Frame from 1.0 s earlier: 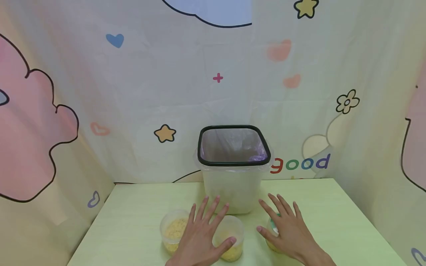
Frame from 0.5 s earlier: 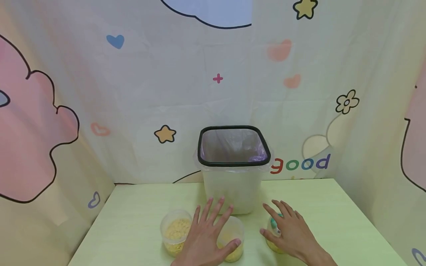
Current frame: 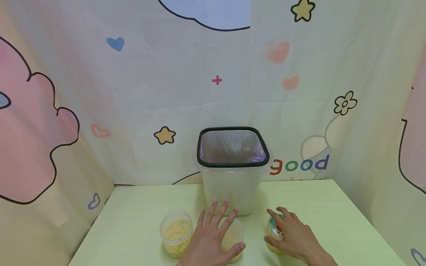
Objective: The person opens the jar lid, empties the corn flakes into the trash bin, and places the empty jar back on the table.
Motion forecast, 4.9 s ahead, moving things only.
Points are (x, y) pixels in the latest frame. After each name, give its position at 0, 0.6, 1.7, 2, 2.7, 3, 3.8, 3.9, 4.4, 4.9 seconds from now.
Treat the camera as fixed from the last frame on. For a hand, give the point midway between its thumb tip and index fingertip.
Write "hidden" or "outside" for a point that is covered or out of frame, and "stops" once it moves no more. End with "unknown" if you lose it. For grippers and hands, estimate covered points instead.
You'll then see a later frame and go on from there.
clear plastic jar of corn flakes: (276, 238) (276, 238) (270, 220) (268, 214) (256, 202) (252, 200) (237, 204) (236, 205) (232, 208) (231, 209)
round jar lid with strawberry label: (278, 225) (279, 225) (278, 213) (278, 208) (269, 197) (265, 195) (250, 199) (248, 199) (242, 203) (240, 204)
right hand: (263, 218) (265, 219) (265, 203) (265, 200) (255, 189) (252, 186) (237, 190) (235, 190) (229, 194) (227, 196)

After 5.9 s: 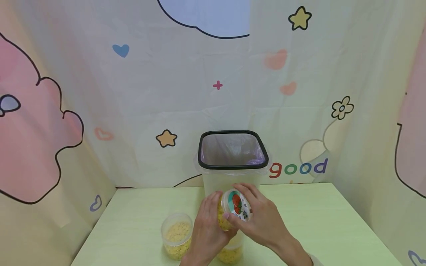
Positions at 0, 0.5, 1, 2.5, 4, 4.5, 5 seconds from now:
round jar lid with strawberry label: (238, 206) (237, 207) (241, 209) (239, 214) stops
right hand: (228, 197) (228, 197) (230, 200) (232, 213) (228, 207) (230, 215) (228, 212)

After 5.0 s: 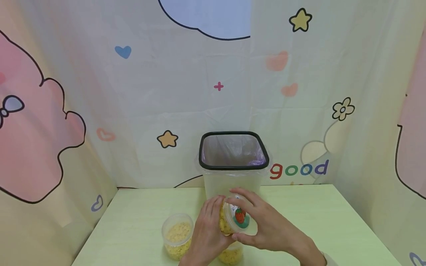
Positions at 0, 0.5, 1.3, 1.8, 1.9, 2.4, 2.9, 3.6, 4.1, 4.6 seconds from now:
right hand: (229, 212) (235, 192) (231, 198) (229, 202) (229, 204) (229, 212) (230, 212) (233, 195) (231, 198) (229, 206)

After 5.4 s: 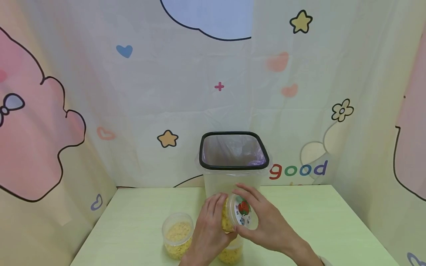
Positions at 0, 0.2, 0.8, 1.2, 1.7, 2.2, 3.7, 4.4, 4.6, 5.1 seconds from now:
clear plastic jar of corn flakes: (228, 214) (228, 214) (228, 215) (227, 214) (227, 212) (226, 210) (213, 210) (210, 212) (209, 211) (207, 213)
round jar lid with strawberry label: (243, 211) (243, 209) (244, 209) (244, 211) (247, 208) (258, 208) (279, 223) (281, 231) (282, 233) (282, 238)
left hand: (233, 209) (233, 208) (233, 209) (232, 206) (230, 205) (227, 204) (215, 205) (213, 206) (212, 206) (209, 207)
right hand: (232, 204) (234, 197) (232, 198) (230, 203) (234, 203) (245, 201) (265, 216) (271, 226) (272, 228) (273, 233)

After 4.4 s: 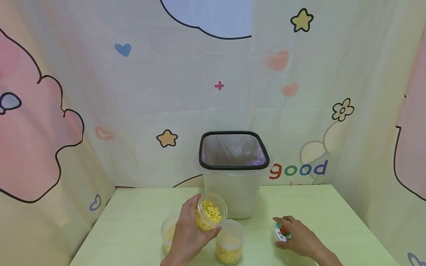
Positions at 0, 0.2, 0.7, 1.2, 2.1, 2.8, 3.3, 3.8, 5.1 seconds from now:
clear plastic jar of corn flakes: (210, 212) (210, 212) (207, 214) (205, 214) (201, 213) (198, 208) (195, 199) (193, 190) (200, 164)
round jar lid with strawberry label: (282, 232) (283, 234) (283, 239) (283, 240) (288, 242) stops
left hand: (213, 206) (212, 207) (209, 207) (207, 208) (204, 207) (202, 202) (199, 194) (196, 184) (202, 162)
right hand: (271, 226) (272, 228) (273, 233) (273, 235) (264, 222) (258, 210) (260, 199) (261, 185) (258, 157)

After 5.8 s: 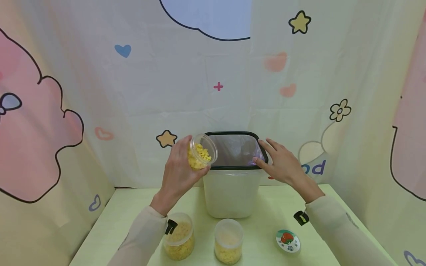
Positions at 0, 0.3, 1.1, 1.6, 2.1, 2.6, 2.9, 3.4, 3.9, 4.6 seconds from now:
clear plastic jar of corn flakes: (202, 153) (203, 150) (205, 142) (206, 140) (207, 138) (209, 136) (210, 135) stops
left hand: (203, 151) (204, 148) (207, 142) (207, 140) (208, 137) (210, 136) (210, 135) (210, 134) (213, 134) (214, 134)

